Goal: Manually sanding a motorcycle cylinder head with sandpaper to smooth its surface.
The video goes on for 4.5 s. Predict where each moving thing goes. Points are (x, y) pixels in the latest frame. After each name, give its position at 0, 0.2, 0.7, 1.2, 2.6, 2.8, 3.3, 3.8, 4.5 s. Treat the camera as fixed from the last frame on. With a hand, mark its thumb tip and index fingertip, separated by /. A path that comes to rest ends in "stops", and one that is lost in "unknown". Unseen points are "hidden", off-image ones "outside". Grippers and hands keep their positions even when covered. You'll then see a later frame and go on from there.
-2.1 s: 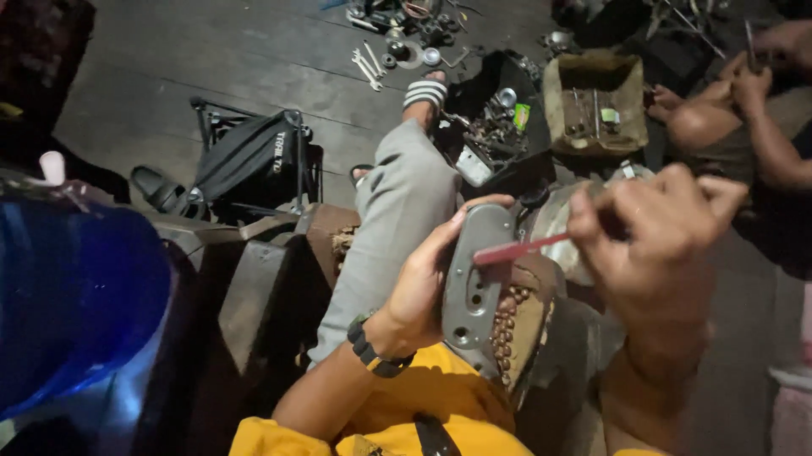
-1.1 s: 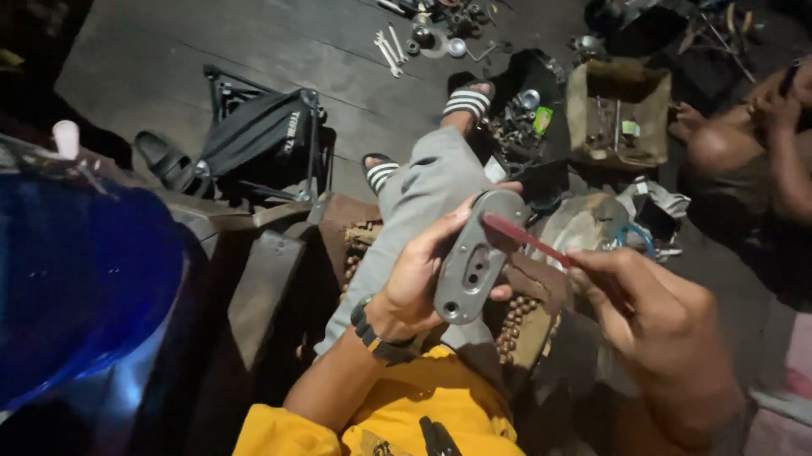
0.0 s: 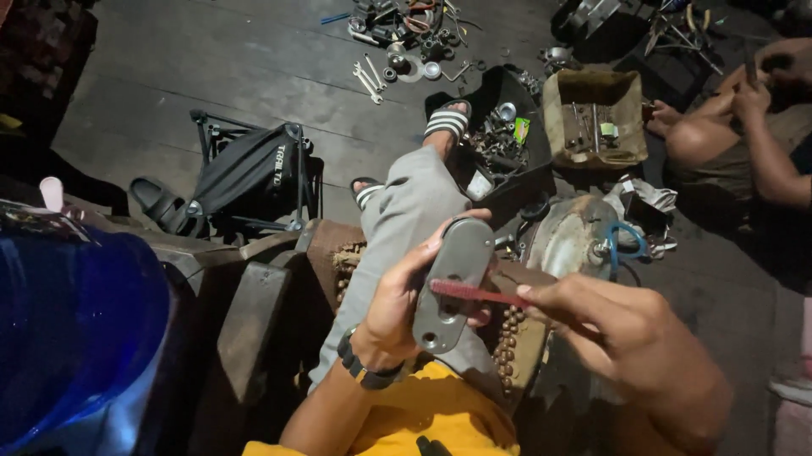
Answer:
red toothbrush: (505, 299) (517, 279) (512, 295) (514, 299) (535, 247) (519, 273) (529, 260) (540, 255) (522, 281)
right hand: (549, 335)/(529, 301) (551, 315)/(536, 285) (554, 325)/(534, 294) (566, 335)/(539, 301) (578, 287)/(562, 250) (559, 306)/(544, 279) (579, 304)/(559, 271) (574, 294)/(570, 267) (563, 314)/(549, 293)

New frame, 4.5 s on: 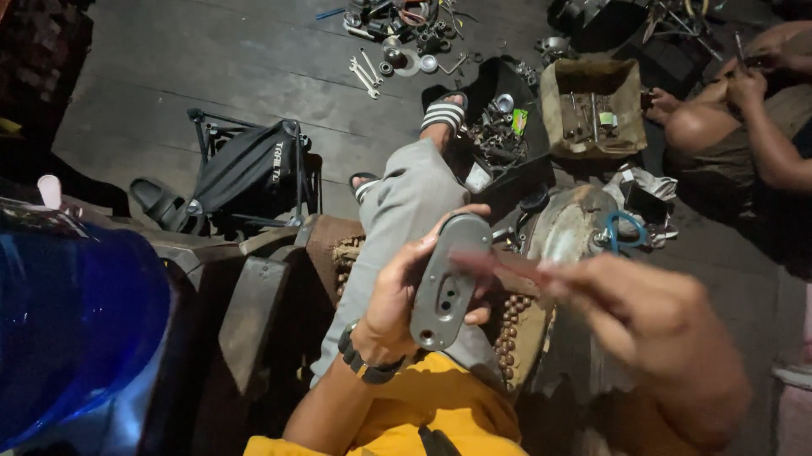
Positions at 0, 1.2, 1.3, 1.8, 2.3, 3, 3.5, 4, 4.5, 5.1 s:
red toothbrush: (520, 269) (509, 301) (532, 253) (529, 249) (517, 266) (497, 308) (505, 303) (502, 307) (507, 281) (497, 308)
right hand: (561, 300)/(547, 279) (557, 330)/(532, 300) (572, 292)/(565, 253) (577, 286)/(561, 251) (555, 298)/(549, 274) (542, 340)/(517, 304) (556, 336)/(522, 302) (554, 343)/(519, 303) (560, 313)/(539, 283) (546, 335)/(515, 301)

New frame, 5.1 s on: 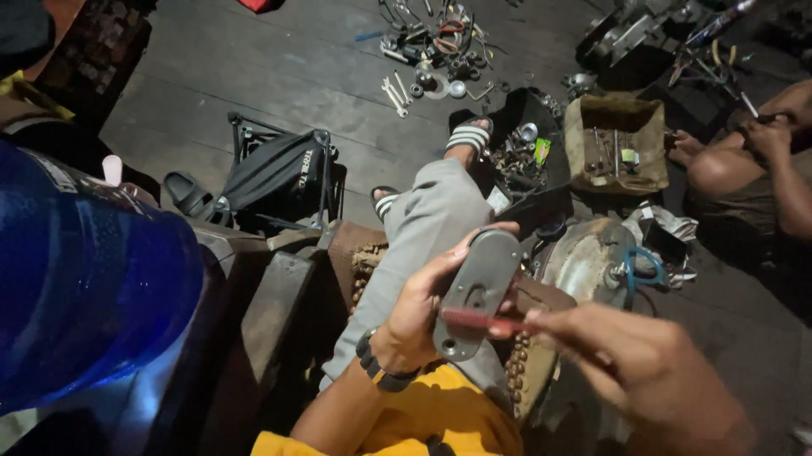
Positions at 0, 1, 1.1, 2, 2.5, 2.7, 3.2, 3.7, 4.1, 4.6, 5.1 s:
gray oval metal part: (477, 294) (467, 287) (466, 286) (444, 285) (442, 283) (445, 277) (468, 273) (515, 288) (497, 285) stops
red toothbrush: (518, 327) (514, 303) (512, 298) (496, 296) (495, 287) (517, 258) (536, 255) (596, 284) (540, 321) stops
left hand: (463, 252)/(512, 222) (453, 244)/(495, 215) (450, 242)/(494, 211) (422, 237)/(463, 202) (419, 240)/(459, 205) (417, 231)/(462, 211) (443, 231)/(482, 213) (499, 246)/(533, 243) (484, 239)/(528, 218) (486, 237)/(534, 214) (492, 245)/(540, 216)
right hand: (565, 358)/(536, 321) (552, 331)/(536, 305) (547, 324)/(536, 295) (546, 333)/(512, 296) (560, 330)/(518, 289) (560, 303)/(531, 256) (582, 290)/(562, 260) (645, 331)/(623, 288) (585, 353)/(563, 318) (564, 344)/(551, 313) (566, 344)/(555, 310)

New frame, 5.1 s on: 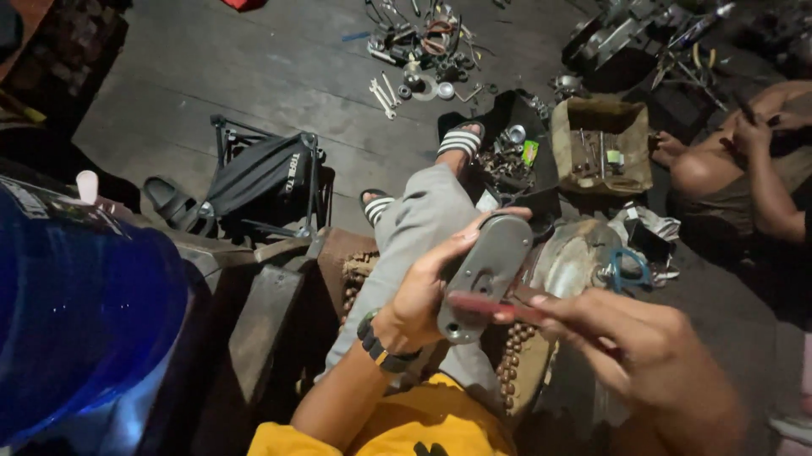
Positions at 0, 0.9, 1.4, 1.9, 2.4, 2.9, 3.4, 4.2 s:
gray oval metal part: (485, 279) (476, 285) (474, 287) (472, 300) stops
red toothbrush: (523, 313) (535, 287) (530, 293) (514, 318) (516, 311) (526, 312) (518, 325) (516, 325)
left hand: (476, 238)/(525, 209) (466, 243)/(511, 219) (466, 241)/(511, 216) (464, 257)/(509, 233) (464, 254)/(509, 231) (467, 252)/(515, 224) (475, 252)/(518, 229) (468, 256)/(514, 233)
right hand: (549, 337)/(539, 303) (573, 316)/(559, 289) (565, 322)/(552, 289) (555, 334)/(544, 312) (551, 339)/(541, 307) (565, 344)/(550, 307) (565, 355)/(542, 323) (553, 352)/(543, 321)

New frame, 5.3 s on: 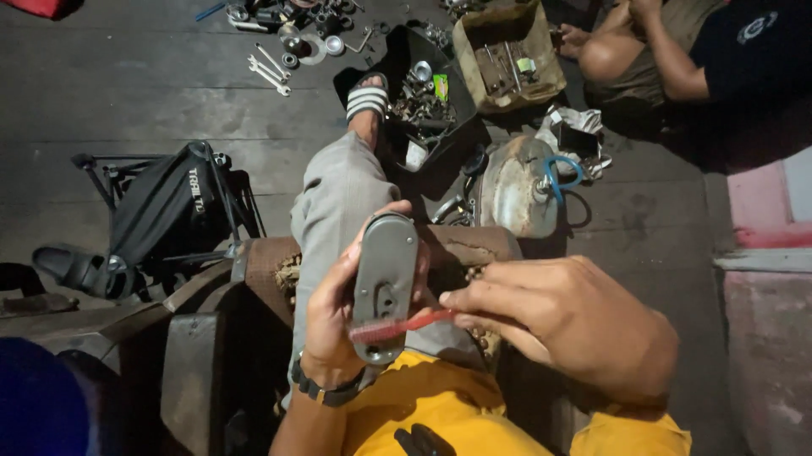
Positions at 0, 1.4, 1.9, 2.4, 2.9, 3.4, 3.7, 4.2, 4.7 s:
gray oval metal part: (384, 288) (383, 290) (376, 290) (365, 288) (358, 284) (358, 287) (359, 286) (362, 285) (370, 284)
red toothbrush: (426, 318) (429, 315) (420, 289) (409, 277) (404, 269) (407, 273) (417, 248) (400, 296) (415, 314)
left hand: (360, 249)/(402, 204) (356, 251)/(399, 202) (348, 252)/(392, 201) (336, 248)/(379, 200) (328, 247)/(372, 199) (331, 249)/(372, 200) (331, 250)/(374, 201) (332, 251)/(373, 202) (341, 247)/(385, 200)
right hand: (466, 329)/(452, 302) (470, 324)/(455, 300) (467, 303)/(447, 277) (453, 286)/(442, 261) (450, 274)/(445, 253) (452, 277)/(445, 261) (459, 264)/(455, 236) (444, 300)/(432, 279) (461, 322)/(447, 299)

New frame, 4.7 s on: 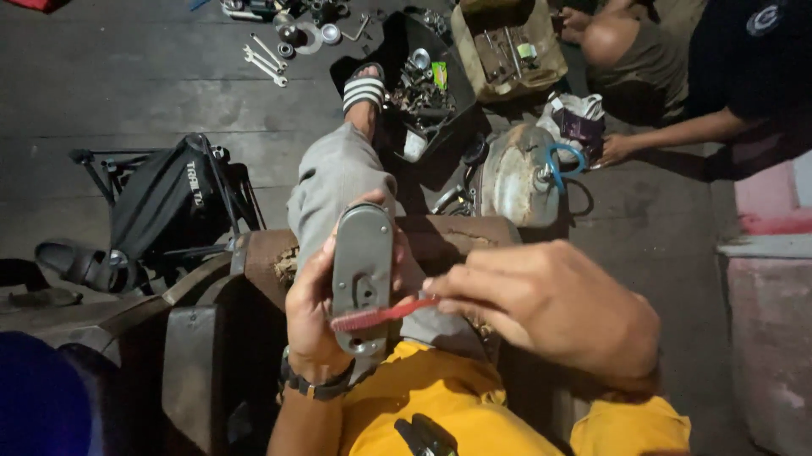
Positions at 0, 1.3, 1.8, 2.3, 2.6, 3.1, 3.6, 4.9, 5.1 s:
gray oval metal part: (362, 279) (379, 275) (376, 279) (379, 281) (378, 279) (377, 280) (383, 284) (391, 272) (393, 272)
red toothbrush: (406, 308) (435, 244) (426, 249) (427, 261) (431, 240) (420, 276) (427, 309) hidden hidden
left hand: (331, 242)/(375, 194) (350, 237)/(390, 188) (345, 243)/(390, 188) (348, 244)/(391, 192) (349, 244)/(393, 189) (348, 242)/(390, 191) (354, 248)/(401, 198) (360, 229)/(405, 186) (360, 229)/(405, 186)
right hand: (452, 315)/(438, 292) (471, 262)/(453, 231) (466, 268)/(447, 235) (469, 275)/(452, 252) (470, 262)/(456, 230) (462, 287)/(444, 258) (472, 320)/(452, 294) outside outside

